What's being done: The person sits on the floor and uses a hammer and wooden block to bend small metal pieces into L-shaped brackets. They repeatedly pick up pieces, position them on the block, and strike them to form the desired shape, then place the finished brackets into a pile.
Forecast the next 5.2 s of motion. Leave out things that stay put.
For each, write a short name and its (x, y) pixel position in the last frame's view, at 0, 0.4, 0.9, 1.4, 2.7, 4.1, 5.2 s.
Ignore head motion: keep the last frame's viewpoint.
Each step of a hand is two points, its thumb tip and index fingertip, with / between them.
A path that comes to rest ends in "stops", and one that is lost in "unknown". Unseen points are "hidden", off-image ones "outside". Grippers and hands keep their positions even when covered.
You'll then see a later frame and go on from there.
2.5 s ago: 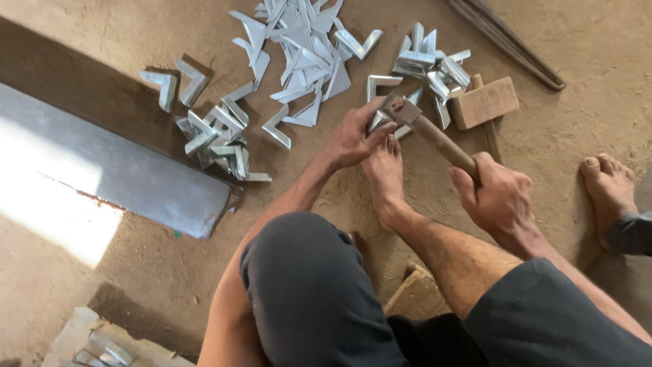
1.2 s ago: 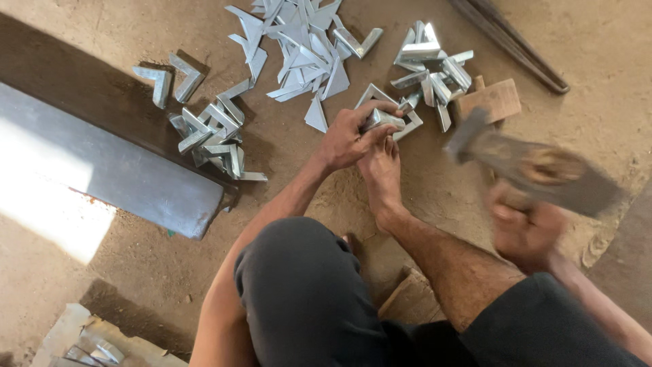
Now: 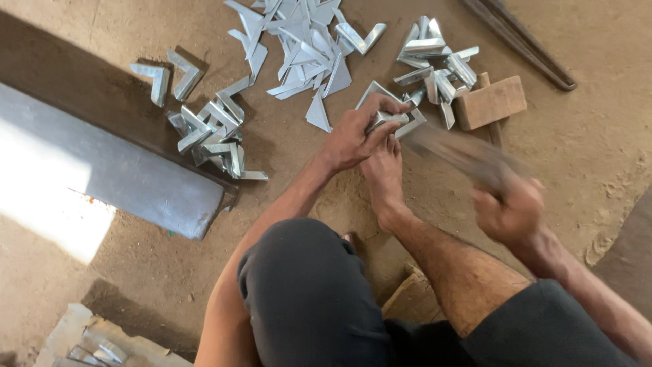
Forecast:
steel hammer with wooden handle: (464, 158) (437, 121) (524, 133) (505, 157) (433, 125) (428, 147) (507, 144)
metal corner bracket: (387, 119) (388, 118) (359, 97) stops
metal corner bracket: (230, 96) (230, 96) (241, 97) (249, 99) (385, 115) (387, 115) (386, 36)
left hand: (397, 125)/(395, 108) (394, 127)/(401, 96) (309, 57)/(287, 40) (258, 102)/(241, 82) (402, 125)/(405, 104) (393, 126)/(402, 93) (300, 101)/(291, 75)
right hand: (486, 183)/(482, 186) (465, 172)/(480, 175) (511, 188)/(500, 212) (504, 208)/(496, 226) (465, 174)/(483, 179) (460, 166)/(472, 171) (505, 197)/(497, 213)

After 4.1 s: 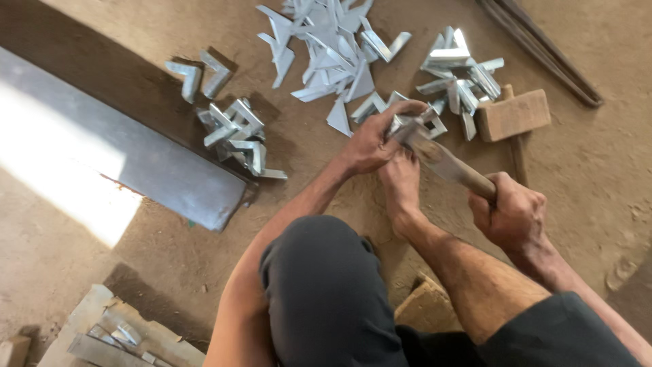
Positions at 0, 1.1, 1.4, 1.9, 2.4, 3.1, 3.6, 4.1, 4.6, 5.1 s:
steel hammer with wooden handle: (443, 161) (526, 162) (508, 153) (449, 136) (436, 142) (452, 123) (518, 135) (512, 157) (543, 194) (449, 147)
metal corner bracket: (402, 126) (403, 47) stops
metal corner bracket: hidden hidden (415, 118) (403, 123) (398, 125) (405, 121) (440, 85) stops
metal corner bracket: hidden hidden (293, 129) (293, 129) (293, 129) (293, 129) (293, 129) (333, 102) (400, 121) (392, 118)
left hand: (408, 137)/(418, 106) (317, 108)/(309, 82) (426, 127)/(435, 91) (413, 131)/(418, 119) (406, 129)/(419, 103) (412, 131)/(413, 120) (405, 85)/(400, 37) (329, 115)/(321, 103) (410, 132)/(413, 114) (410, 131)/(415, 113)
right hand: (476, 182)/(488, 188) (522, 217)/(513, 233) (509, 202)/(509, 218) (486, 184)/(506, 192) (472, 179)/(491, 190) (480, 177)/(496, 187) (514, 192)/(509, 208) (510, 211)/(508, 230) (503, 195)/(501, 204) (478, 180)/(487, 184)

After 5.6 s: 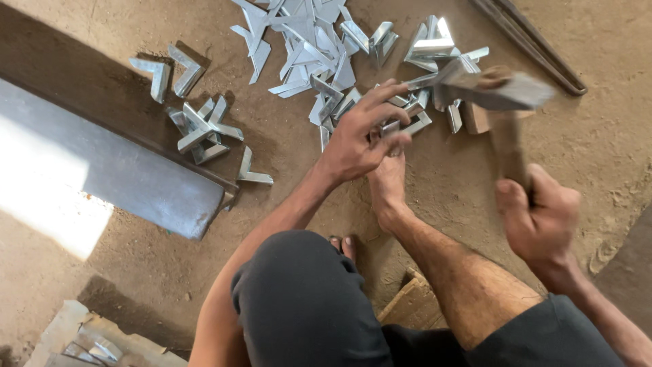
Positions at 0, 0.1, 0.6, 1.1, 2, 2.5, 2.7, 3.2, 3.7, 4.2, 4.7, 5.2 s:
steel hammer with wooden handle: (502, 112) (573, 127) (421, 133) (441, 171) (503, 148) (515, 126) (555, 173) (433, 133) (515, 118) (426, 147) (536, 139) (491, 192)
metal corner bracket: (379, 133) (384, 126) (373, 123) (381, 116) (379, 75) (379, 75) (379, 75) (379, 75) (379, 75) (379, 75) (379, 75) hidden
metal corner bracket: (325, 135) (325, 135) (325, 135) (325, 135) (314, 132) (381, 118) (383, 116) (374, 116) (377, 127) (381, 114) (383, 62) (383, 62)
metal corner bracket: (197, 128) (197, 128) (197, 128) (197, 128) (197, 128) (197, 128) (197, 128) (197, 128) (197, 128) (197, 128) (197, 128) (187, 110)
left hand: (407, 144)/(405, 120) (401, 135)/(400, 125) (390, 122)/(395, 101) (385, 130)/(396, 90) (310, 130)/(307, 130) (401, 123)/(400, 105) (387, 126)/(391, 103) (382, 130)/(390, 106) (401, 135)/(402, 114) (392, 125)/(401, 104) (274, 89)/(257, 56) (206, 130)/(205, 122)
right hand: (506, 184)/(508, 199) (540, 199)/(527, 208) (463, 183)/(483, 190) (470, 182)/(474, 178) (500, 197)/(498, 215) (511, 190)/(513, 202) (482, 172)/(495, 186) (466, 173)/(483, 177) (512, 194)/(520, 209) (462, 179)/(480, 187) (375, 142)/(371, 129) (375, 149)/(358, 124)

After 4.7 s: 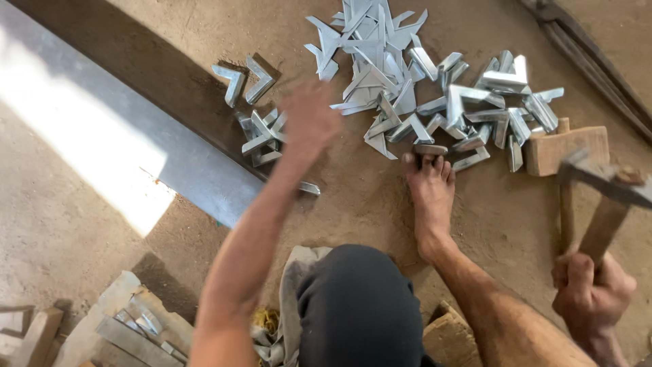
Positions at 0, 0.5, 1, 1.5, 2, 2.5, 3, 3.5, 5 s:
steel hammer with wooden handle: (613, 204) (551, 245) (512, 264) (512, 264) (512, 264) (552, 276) (479, 162) (475, 182) (595, 189)
wooden block mallet: (566, 151) (566, 151) (570, 147) (450, 190) (435, 194) stops
metal corner bracket: (261, 133) (258, 119) (405, 109) (467, 128) (464, 146) (447, 149) (430, 146) (432, 148) (450, 97)
left hand: (340, 110)/(330, 78) (269, 138)/(270, 130) (405, 116)/(403, 94) (468, 140)/(473, 88) (469, 161)/(484, 112) (457, 161)/(465, 137) (451, 161)/(460, 138) (442, 162)/(460, 135) (268, 86)/(274, 64)
right hand: (433, 175)/(431, 162) (429, 179)/(416, 153) (518, 170)/(528, 154) (486, 210)/(483, 193) (512, 226)/(524, 220) (542, 296)/(552, 284) (507, 201)/(512, 203) (499, 201)/(517, 201) (568, 223)/(552, 239)

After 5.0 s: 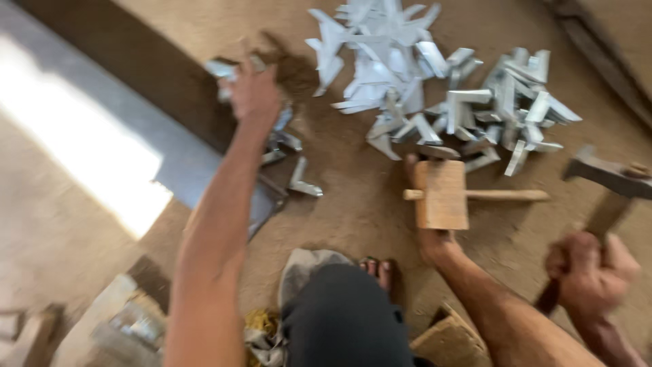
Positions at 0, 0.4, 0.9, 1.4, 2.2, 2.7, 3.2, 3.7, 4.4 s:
steel hammer with wooden handle: (614, 199) (577, 196) (498, 171) (489, 171) (559, 226) (601, 210) (622, 214) (635, 244) (485, 178)
metal corner bracket: (255, 65) (430, 104) (447, 152) (441, 153) (457, 154) (507, 121) stops
metal corner bracket: (222, 73) (222, 73) (222, 73) (222, 73) (222, 73) (222, 73) (281, 54) (458, 154) (444, 152)
left hand: (269, 83)/(275, 59) (421, 113)/(423, 105) (460, 167)/(469, 144) (458, 165)/(475, 137) (469, 166)/(483, 139) (477, 86)/(479, 24) (300, 50)/(289, 36) (465, 167)/(472, 137) (466, 169)/(469, 144)
right hand: (581, 231)/(563, 246) (560, 226)/(548, 239) (516, 224)/(537, 232) (517, 206)/(531, 215) (544, 228)/(549, 208) (577, 238)/(567, 254) (588, 242)/(575, 258) (583, 262)/(571, 260) (518, 207)/(531, 216)

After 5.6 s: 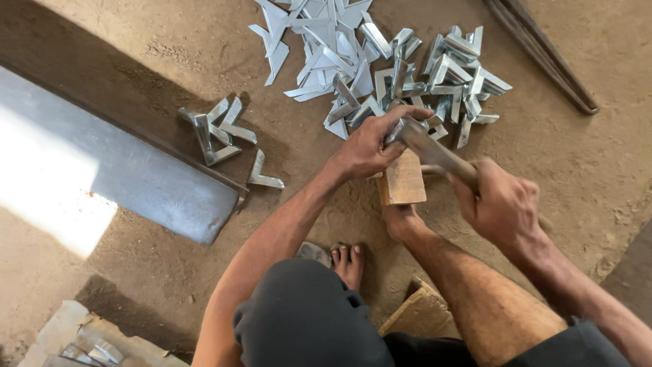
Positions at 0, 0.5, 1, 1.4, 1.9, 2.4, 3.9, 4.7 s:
steel hammer with wooden handle: (433, 151) (541, 188) (526, 182) (572, 208) (461, 180) (578, 141) (512, 170) (515, 181)
metal corner bracket: (397, 131) (452, 112) (452, 112) (452, 112) (452, 112) (452, 112) hidden hidden
metal corner bracket: (199, 125) (284, 124) (418, 122) (413, 128) (408, 129) (405, 147) (442, 140) (442, 140)
metal corner bracket: (231, 124) (231, 124) (231, 124) (231, 124) (231, 124) (231, 124) (313, 98) (404, 128)
left hand: (413, 143)/(427, 111) (245, 105)/(204, 68) (403, 128)/(404, 118) (418, 141)/(424, 120) (418, 143)/(423, 119) (426, 152)/(427, 135) (316, 111)/(304, 98) (416, 140)/(419, 127)
right hand: (465, 177)/(479, 182) (513, 213)/(503, 231) (507, 213)/(500, 225) (502, 196)/(494, 184) (469, 186)/(480, 181) (548, 201)/(538, 213) (494, 198)/(495, 206) (482, 180)/(490, 172)

